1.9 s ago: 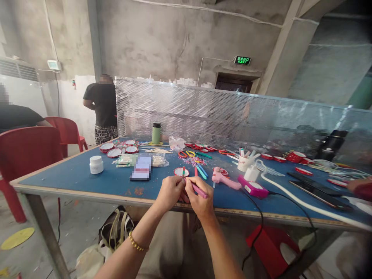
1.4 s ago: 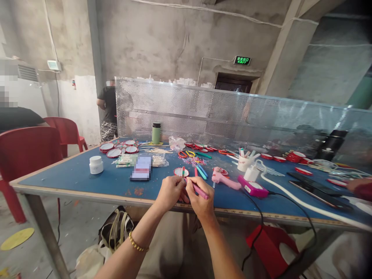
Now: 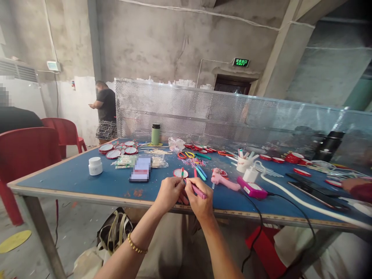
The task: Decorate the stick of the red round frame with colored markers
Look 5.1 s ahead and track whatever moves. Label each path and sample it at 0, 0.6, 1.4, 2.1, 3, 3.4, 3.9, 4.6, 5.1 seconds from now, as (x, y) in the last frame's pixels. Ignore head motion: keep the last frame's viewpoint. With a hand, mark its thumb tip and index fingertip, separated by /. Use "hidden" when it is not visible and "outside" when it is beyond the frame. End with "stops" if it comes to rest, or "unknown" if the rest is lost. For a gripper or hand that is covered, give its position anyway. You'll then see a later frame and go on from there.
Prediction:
pink marker: (198, 191) (200, 191) (207, 191) (206, 187) (204, 192) (202, 192) stops
right hand: (189, 181)/(185, 185) (191, 180)/(187, 184) (196, 178)/(193, 182) (193, 177)/(191, 182) (194, 180)/(191, 185) stops

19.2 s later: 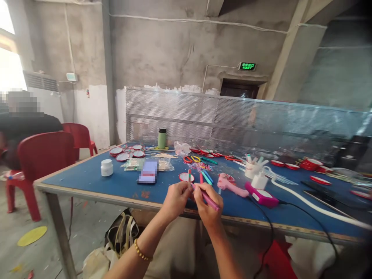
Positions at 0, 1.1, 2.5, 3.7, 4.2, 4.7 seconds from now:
pink marker: (208, 199) (247, 231) (220, 202) (208, 189) stops
right hand: (198, 187)/(194, 188) (233, 217)/(228, 210) (215, 189)/(215, 177) (214, 171)/(213, 173) (207, 174)/(209, 170) (203, 169)/(205, 166)

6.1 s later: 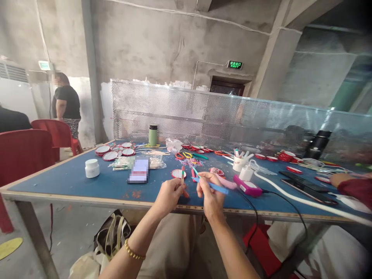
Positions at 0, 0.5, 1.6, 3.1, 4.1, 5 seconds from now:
blue marker: (212, 186) (203, 189) (202, 188) (199, 193) stops
right hand: (201, 176)/(200, 177) (192, 180)/(191, 184) (191, 180)/(190, 179) (190, 183)/(186, 186) stops

